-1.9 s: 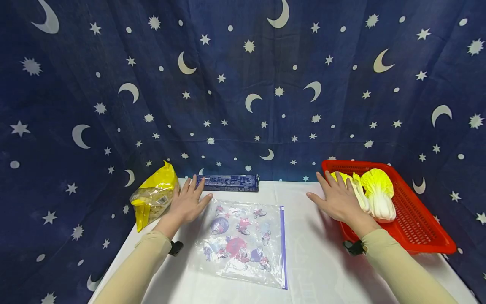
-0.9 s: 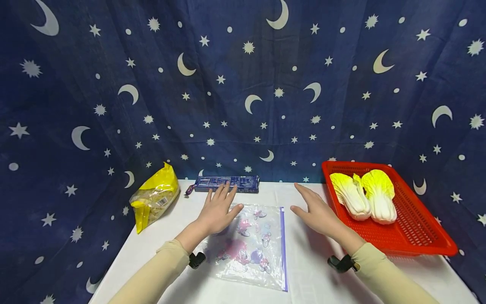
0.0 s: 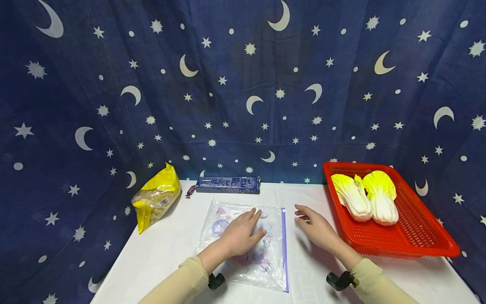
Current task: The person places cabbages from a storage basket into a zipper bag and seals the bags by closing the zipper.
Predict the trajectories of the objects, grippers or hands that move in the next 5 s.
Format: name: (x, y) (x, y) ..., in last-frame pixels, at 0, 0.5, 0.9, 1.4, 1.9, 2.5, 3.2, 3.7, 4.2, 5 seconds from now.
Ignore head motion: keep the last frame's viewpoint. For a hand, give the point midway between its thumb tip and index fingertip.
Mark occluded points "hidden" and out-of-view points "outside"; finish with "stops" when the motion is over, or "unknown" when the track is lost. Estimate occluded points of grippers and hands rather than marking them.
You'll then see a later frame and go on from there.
clear printed zipper bag with purple seal: (244, 246) (244, 246) (244, 246) (243, 244) (241, 242) (238, 241) (237, 242) (241, 239) (249, 235) (251, 237)
left hand: (264, 222) (275, 235) (283, 239) (284, 244) (275, 234) (272, 237) (269, 235) (265, 228) (256, 218) (251, 217)
right hand: (297, 213) (299, 224) (301, 229) (302, 230) (298, 231) (283, 232) (279, 233) (283, 228) (289, 225) (286, 218)

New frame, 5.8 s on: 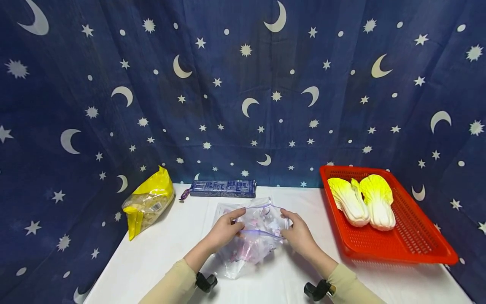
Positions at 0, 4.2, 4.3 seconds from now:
clear printed zipper bag with purple seal: (247, 239) (237, 240) (237, 240)
napa cabbage with rounded yellow top: (378, 202) hidden (361, 164)

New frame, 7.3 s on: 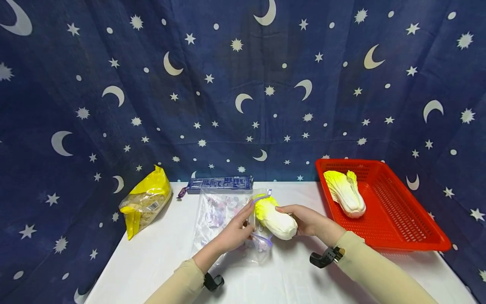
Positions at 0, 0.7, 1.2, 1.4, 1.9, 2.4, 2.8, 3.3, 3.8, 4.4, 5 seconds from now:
clear printed zipper bag with purple seal: (229, 226) (238, 226) (237, 226) (238, 226) (238, 221) (239, 219) (239, 219) (242, 218) (240, 218) (243, 224) (240, 213)
napa cabbage with rounded yellow top: (274, 218) (271, 209) (270, 213) (269, 214) (267, 212) (267, 213) (265, 211) (263, 212) (259, 210) (255, 205) (249, 192)
left hand: (257, 216) (263, 219) (262, 218) (262, 217) (262, 217) (260, 214) (260, 213) (256, 212) (250, 207) (239, 204) (231, 187)
right hand: (277, 215) (275, 204) (277, 209) (278, 214) (272, 215) (273, 216) (271, 217) (282, 219) (277, 222) (274, 204) (269, 187)

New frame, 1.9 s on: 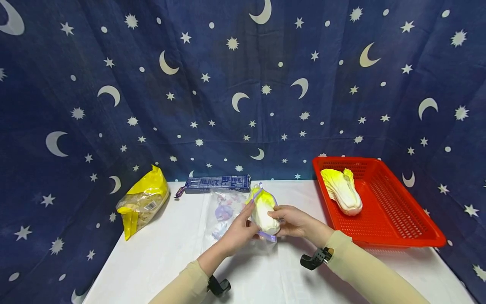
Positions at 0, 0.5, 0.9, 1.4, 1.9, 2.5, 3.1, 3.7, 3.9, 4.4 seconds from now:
clear printed zipper bag with purple seal: (235, 220) (236, 218) (236, 218) (239, 217) (238, 217) (241, 223) (238, 212) (238, 204) (240, 200) (246, 195)
napa cabbage with rounded yellow top: (264, 211) (264, 212) (262, 210) (261, 211) (257, 208) (252, 204) (246, 191) (245, 182) (246, 179) (249, 176)
left hand: (259, 216) (258, 213) (257, 211) (254, 211) (247, 206) (236, 203) (228, 186) (227, 172) (227, 169) (229, 167)
right hand: (270, 213) (271, 214) (268, 216) (279, 217) (275, 220) (271, 203) (266, 186) (264, 173) (264, 168) (264, 161)

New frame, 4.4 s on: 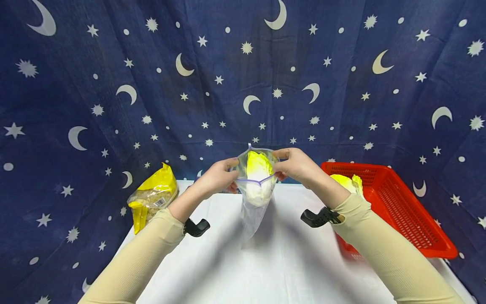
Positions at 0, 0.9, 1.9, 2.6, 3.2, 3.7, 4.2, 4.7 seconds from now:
clear printed zipper bag with purple seal: (255, 196) (254, 193) (251, 191) (246, 193) (232, 202) (222, 209) (227, 215) (235, 217)
napa cabbage with rounded yellow top: (258, 177) (258, 177) (251, 183) (244, 199) (223, 210) (210, 216) (212, 224) (215, 216)
left hand: (239, 167) (238, 164) (239, 163) (237, 162) (231, 162) (231, 170) (240, 182) (250, 200)
right hand: (274, 163) (277, 162) (274, 165) (272, 168) (265, 179) (255, 196) (262, 202) (274, 210)

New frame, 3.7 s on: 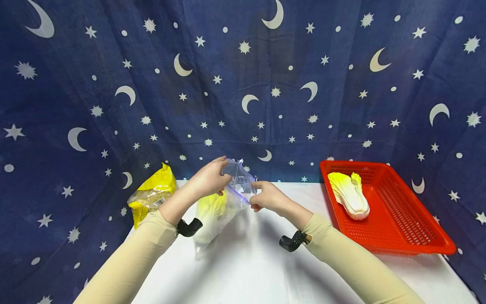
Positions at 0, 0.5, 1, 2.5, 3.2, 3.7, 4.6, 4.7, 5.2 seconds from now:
clear printed zipper bag with purple seal: (222, 208) (226, 214) (235, 216) (239, 216) stops
left hand: (229, 169) (239, 181) (249, 199) (259, 208) (258, 211) stops
right hand: (254, 195) (261, 201) (274, 209) (295, 192) (360, 168) (366, 182) (360, 191) stops

